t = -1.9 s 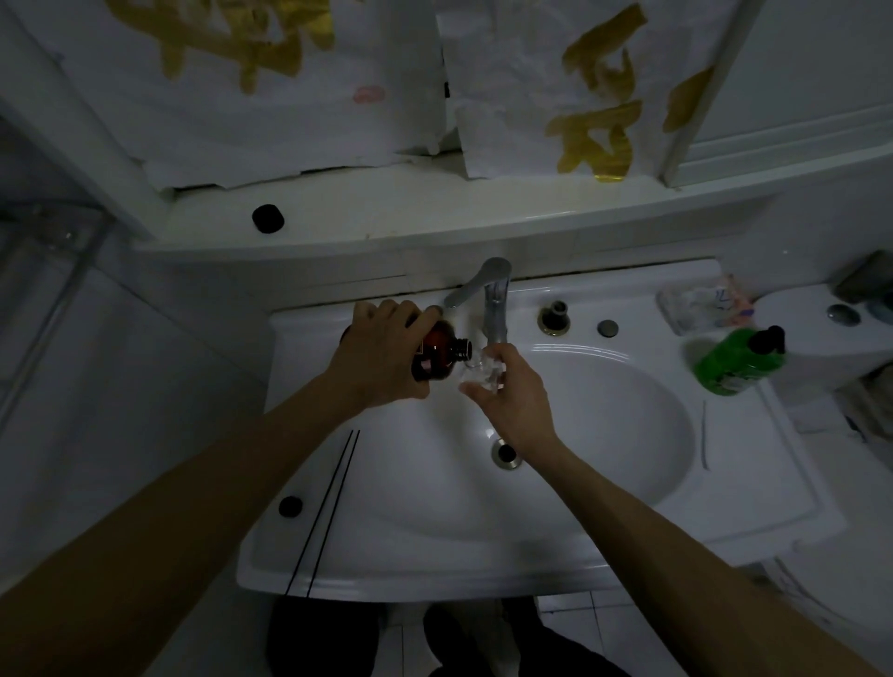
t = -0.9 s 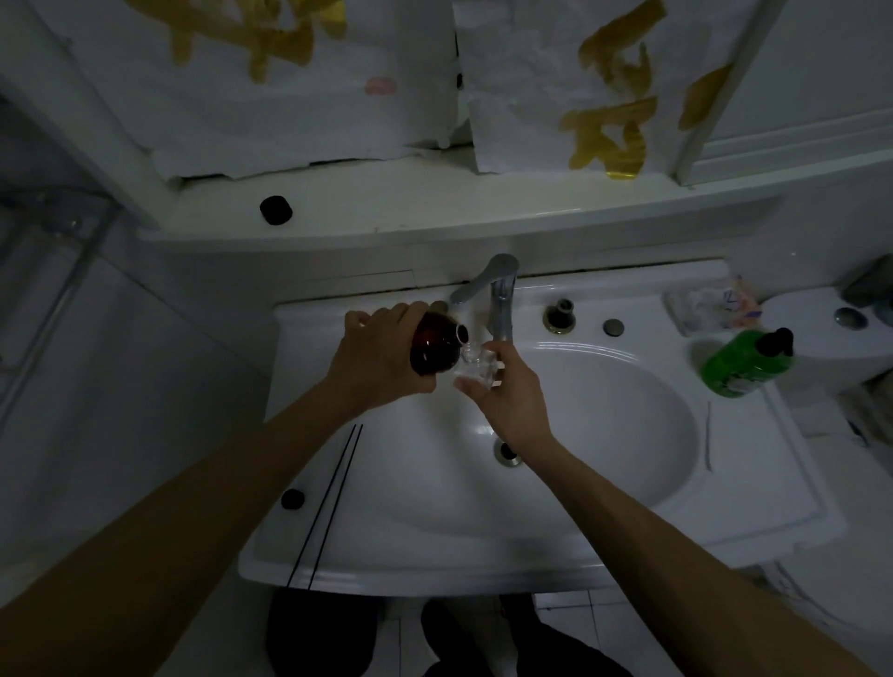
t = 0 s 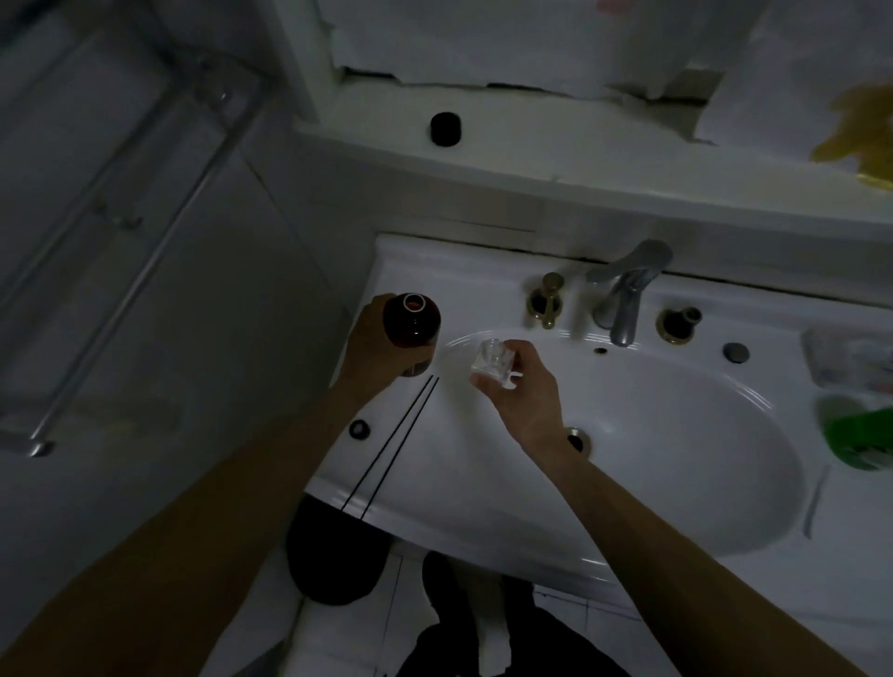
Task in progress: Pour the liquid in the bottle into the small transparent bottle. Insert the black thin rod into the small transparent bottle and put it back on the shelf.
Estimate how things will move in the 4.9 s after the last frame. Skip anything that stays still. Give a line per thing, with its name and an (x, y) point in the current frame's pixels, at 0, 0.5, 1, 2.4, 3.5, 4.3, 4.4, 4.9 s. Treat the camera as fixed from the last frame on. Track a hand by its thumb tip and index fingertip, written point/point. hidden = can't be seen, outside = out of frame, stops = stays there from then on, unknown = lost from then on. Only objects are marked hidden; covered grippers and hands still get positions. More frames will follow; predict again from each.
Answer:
brown bottle: (412, 329) (367, 333) (359, 326) (356, 368) stops
small transparent bottle: (495, 362) (448, 365) (433, 368) (422, 362) (422, 346) (424, 351) (425, 351) (432, 350)
black ring cap: (360, 430) (360, 430) (360, 430) (394, 335) (404, 328) (403, 335) (404, 336) (417, 333)
left hand: (432, 354)/(421, 328) (404, 362)/(380, 322) (398, 356)/(371, 314) (404, 338)/(403, 325) (416, 343)/(424, 322) (408, 343)/(430, 326) (416, 342)/(433, 313) (430, 348)/(423, 314)
right hand: (471, 375)/(495, 353) (428, 379)/(447, 355) (411, 382)/(432, 357) (403, 377)/(420, 364) (395, 360)/(415, 335) (394, 367)/(413, 331) (396, 367)/(415, 337) (405, 367)/(424, 347)

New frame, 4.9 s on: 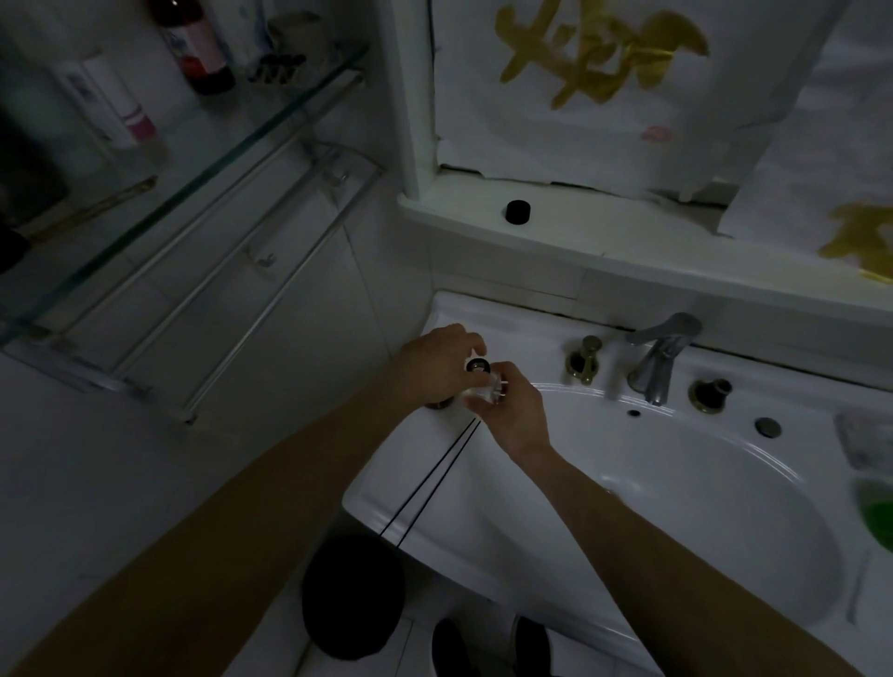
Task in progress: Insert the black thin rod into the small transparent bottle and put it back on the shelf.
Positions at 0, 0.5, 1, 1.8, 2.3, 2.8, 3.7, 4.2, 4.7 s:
small transparent bottle: (487, 385) (494, 390) (502, 396) (504, 395) (504, 395) (504, 400) (498, 437) (485, 457) (484, 466)
black ring cap: (479, 367) (486, 371) (495, 380) (500, 373) (500, 378) (501, 381) (494, 425) (478, 444) (478, 454)
left hand: (488, 381)/(483, 354) (495, 376)/(494, 364) (505, 392)/(506, 359) (512, 381)/(495, 357) (504, 379)/(499, 366) (504, 383)/(490, 371) (434, 463)/(422, 460) (444, 488)/(419, 452) (427, 488)/(423, 459)
right hand: (463, 397)/(480, 382) (469, 400)/(486, 382) (478, 406)/(493, 386) (479, 404)/(495, 387) (478, 406)/(494, 387) (477, 409)/(492, 390) (480, 450)/(496, 428) (467, 468)/(481, 443) (466, 478)/(482, 452)

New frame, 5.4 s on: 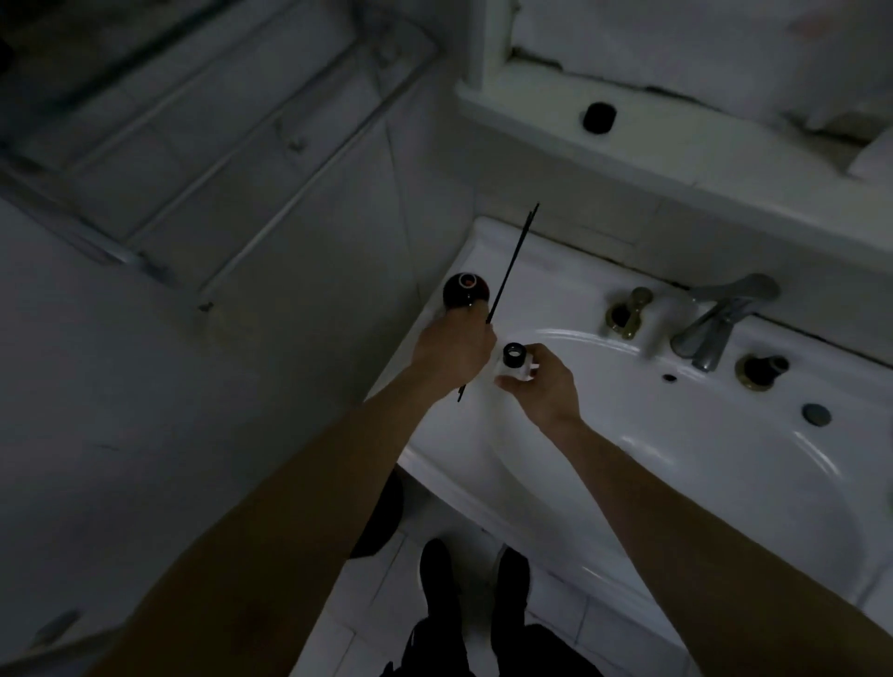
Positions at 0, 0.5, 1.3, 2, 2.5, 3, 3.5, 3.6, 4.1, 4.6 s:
small transparent bottle: (515, 367) (500, 328) (498, 313) (501, 287) (496, 268) (494, 236) (475, 47) outside outside hidden
thin black rods: (498, 302) (508, 167) (489, 159) (539, 187) (542, 151) (551, 109) outside outside hidden hidden
black ring cap: (515, 353) (500, 314) (494, 297) (498, 272) (495, 250) (493, 216) outside outside hidden hidden
left hand: (484, 322)/(475, 319) (500, 211)/(487, 228) (489, 212)/(475, 229) (508, 240)/(495, 244) (498, 220)/(492, 220) (490, 189)/(485, 198) outside/(465, 26) outside unknown
right hand: (494, 380)/(513, 360) (484, 343)/(501, 326) (479, 329)/(496, 311) (478, 302)/(498, 284) (474, 282)/(492, 259) (466, 250)/(494, 224) (443, 69)/(474, 50) outside outside unknown

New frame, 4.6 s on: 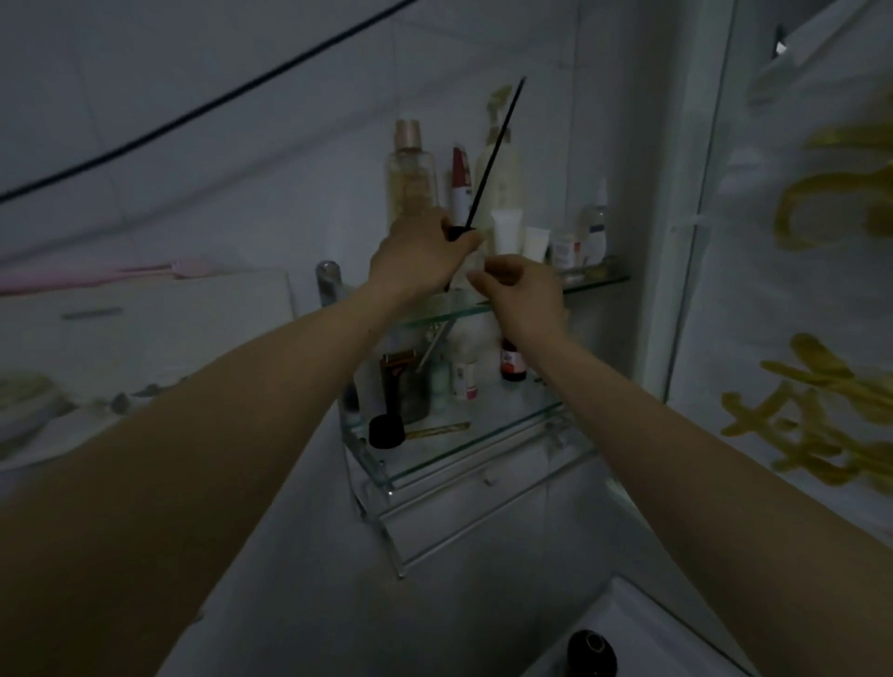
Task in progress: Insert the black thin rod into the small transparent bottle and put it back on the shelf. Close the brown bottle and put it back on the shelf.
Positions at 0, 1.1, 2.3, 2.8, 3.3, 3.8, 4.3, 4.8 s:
small transparent bottle: (458, 268) (403, 290) (386, 288) stops
thin black rods: (484, 181) (419, 203) (398, 240) stops
black ring cap: (459, 235) (406, 251) (390, 257) stops
black bottle cap: (723, 543) (723, 543) (723, 543) (723, 543) (730, 545) (679, 534) (589, 592) (589, 628)
left hand: (481, 228)/(451, 245) (418, 253)/(409, 253) (594, 451)/(579, 454) (652, 535)/(647, 522) (725, 547)/(741, 529) (682, 532)/(677, 522) (591, 593)/(588, 585) (591, 633)/(584, 623)
right hand: (471, 269)/(482, 261) (450, 277)/(448, 278) (628, 485)/(622, 497) (692, 586)/(687, 600) (716, 626)/(715, 634) (669, 630)/(677, 633) (603, 666)/(625, 632) (568, 676)/(595, 652)

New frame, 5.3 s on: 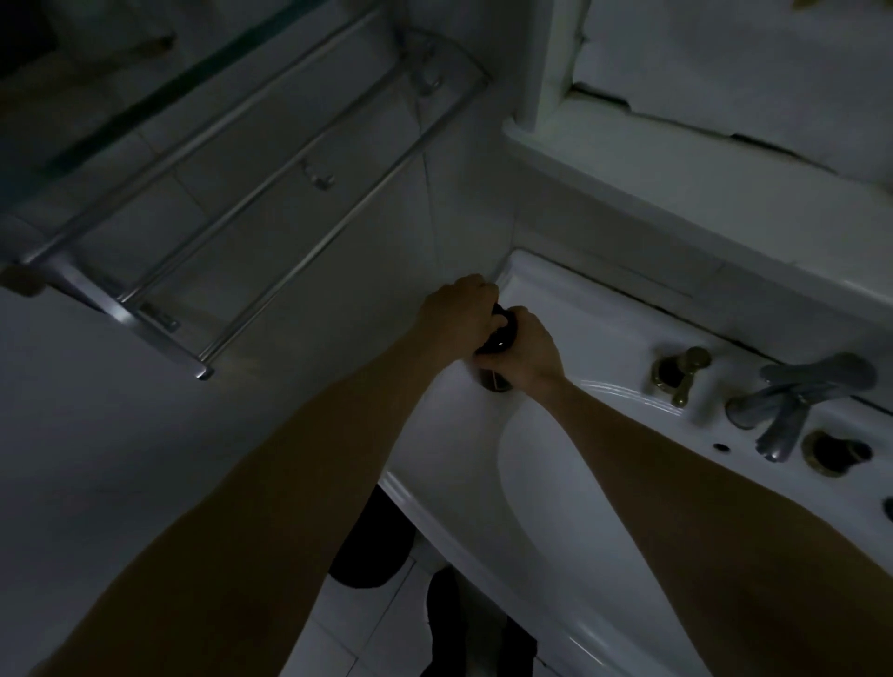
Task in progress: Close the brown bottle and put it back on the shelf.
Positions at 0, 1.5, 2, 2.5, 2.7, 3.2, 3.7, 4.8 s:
brown bottle: (497, 349) (565, 184) (577, 174) (566, 174) (562, 162) (527, 94) outside outside
black bottle cap: (495, 311) (609, 20) (617, 15) outside outside outside hidden outside
left hand: (503, 313)/(484, 307) (652, 44)/(624, 27) (613, 41)/(635, 4) (658, 31)/outside (628, 9)/(569, 7) outside outside outside
right hand: (469, 359)/(495, 329) (525, 186)/(560, 126) (540, 171)/(589, 109) (521, 176)/(570, 95) (519, 161)/(573, 92) (494, 61)/outside outside outside

